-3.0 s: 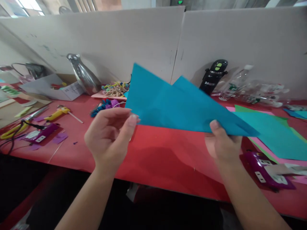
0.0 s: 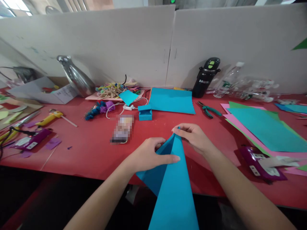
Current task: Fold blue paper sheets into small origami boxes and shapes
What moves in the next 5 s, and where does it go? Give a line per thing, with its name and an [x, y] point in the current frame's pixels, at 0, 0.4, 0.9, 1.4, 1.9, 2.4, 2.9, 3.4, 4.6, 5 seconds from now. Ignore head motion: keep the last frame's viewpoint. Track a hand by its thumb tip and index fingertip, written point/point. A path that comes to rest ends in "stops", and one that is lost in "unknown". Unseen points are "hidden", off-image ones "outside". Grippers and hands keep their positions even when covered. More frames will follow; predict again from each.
large folded blue paper sheet: [173, 182] [174, 185] [179, 185] [180, 187] [181, 187] [182, 187] [182, 188] [193, 188] [170, 162] [165, 159]
left hand: [179, 158]/[169, 154] [177, 157]/[173, 155] [179, 155]/[171, 159] [180, 157]/[172, 162] [181, 157]/[173, 163] [181, 162]/[175, 168] [181, 164]/[170, 169] [186, 158]/[185, 162] [152, 124]/[149, 120] [147, 122]/[143, 117]
right hand: [174, 130]/[173, 132] [178, 127]/[176, 131] [178, 127]/[178, 131] [181, 127]/[181, 130] [182, 127]/[182, 130] [184, 130]/[186, 132] [185, 133]/[187, 135] [181, 127]/[182, 130] unknown

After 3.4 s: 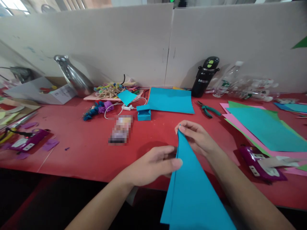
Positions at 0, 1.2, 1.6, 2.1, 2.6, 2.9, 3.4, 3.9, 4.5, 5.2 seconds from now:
large folded blue paper sheet: [191, 190] [169, 163] [164, 160] [163, 159] [162, 159] [162, 158] [160, 160] [164, 155] [176, 121] [168, 126]
left hand: [184, 160]/[183, 163] [150, 125]/[147, 120] [145, 123]/[141, 118] [144, 123]/[140, 117] [144, 122]/[140, 116] [143, 122]/[138, 116] [133, 116]/[131, 115] [123, 114]/[125, 112] [129, 119]/[123, 113] [106, 111]/[94, 103]

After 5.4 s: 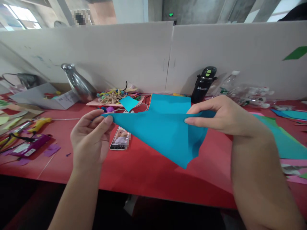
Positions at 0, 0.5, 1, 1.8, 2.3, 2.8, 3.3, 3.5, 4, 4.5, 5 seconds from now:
large folded blue paper sheet: [171, 133] [167, 128] [172, 128] [164, 128] [165, 127] [159, 122] [163, 126] [165, 126] [167, 127] stops
left hand: [112, 118]/[103, 111] [112, 118]/[100, 111] [117, 123]/[103, 116] [125, 123]/[122, 120] [125, 122]/[121, 120] [116, 122]/[118, 121] [120, 125]/[114, 120] [120, 124]/[114, 119] [112, 121]/[112, 118] [111, 122]/[111, 121] [107, 122]/[112, 121]
right hand: [187, 124]/[187, 121] [188, 121]/[188, 119] [195, 119]/[195, 118] [185, 119]/[187, 119] [186, 116]/[187, 116] [187, 116]/[185, 115] [189, 117]/[189, 114] [191, 115]/[191, 113] [192, 115]/[192, 111] [193, 114]/[193, 111] [196, 113]/[195, 110]

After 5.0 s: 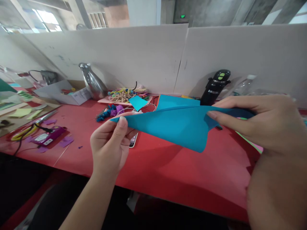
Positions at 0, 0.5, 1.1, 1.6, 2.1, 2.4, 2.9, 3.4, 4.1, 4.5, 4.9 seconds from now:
large folded blue paper sheet: [184, 125] [185, 124] [185, 122] [185, 123] [186, 123] [186, 123] [185, 123] [185, 122] [184, 123] [181, 130] [186, 137]
left hand: [126, 118]/[129, 117] [124, 119]/[125, 116] [126, 120]/[123, 114] [129, 121]/[122, 112] [127, 120]/[122, 113] [125, 120]/[121, 113] [127, 121]/[120, 113] [127, 121]/[121, 113] [119, 118]/[117, 118] [116, 117]/[114, 117] [118, 117]/[115, 114]
right hand: [212, 115]/[212, 112] [213, 114]/[212, 112] [213, 113]/[213, 111] [213, 113]/[213, 111] [213, 113]/[213, 111] [213, 112]/[214, 111] [213, 113]/[213, 111] [213, 112]/[213, 111] [212, 114]/[211, 111] [208, 122]/[209, 117] [207, 128]/[207, 123]

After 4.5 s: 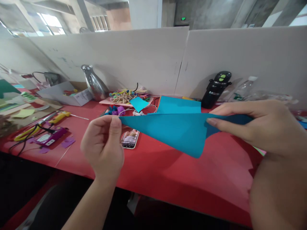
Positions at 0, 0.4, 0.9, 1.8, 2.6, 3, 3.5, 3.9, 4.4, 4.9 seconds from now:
large folded blue paper sheet: [183, 132] [188, 138] [188, 138] [192, 134] [194, 129] [196, 123] [195, 126] [198, 120] [207, 110] [192, 108]
left hand: [119, 118]/[117, 118] [121, 118]/[118, 115] [124, 117]/[120, 110] [138, 122]/[135, 117] [159, 136]/[160, 132] [160, 135]/[160, 133] [160, 135]/[161, 131] [164, 136]/[163, 132] [166, 139]/[166, 136] [172, 143]/[173, 143]
right hand: [210, 124]/[211, 119] [209, 129]/[209, 125] unknown

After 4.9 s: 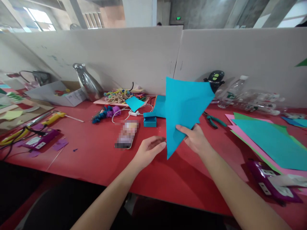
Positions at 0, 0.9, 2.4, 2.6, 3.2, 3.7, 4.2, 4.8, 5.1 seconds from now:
large folded blue paper sheet: [185, 107] [163, 121] [166, 121] [167, 121] [167, 120] [168, 116] [168, 110] stops
left hand: [166, 143]/[167, 143] [149, 128]/[150, 131] [155, 134]/[156, 135] [156, 135]/[156, 136] [156, 135]/[156, 137] [156, 133]/[157, 135] [151, 129]/[152, 130] stops
right hand: [177, 125]/[177, 117] [165, 141]/[164, 127] [167, 139]/[166, 126] stops

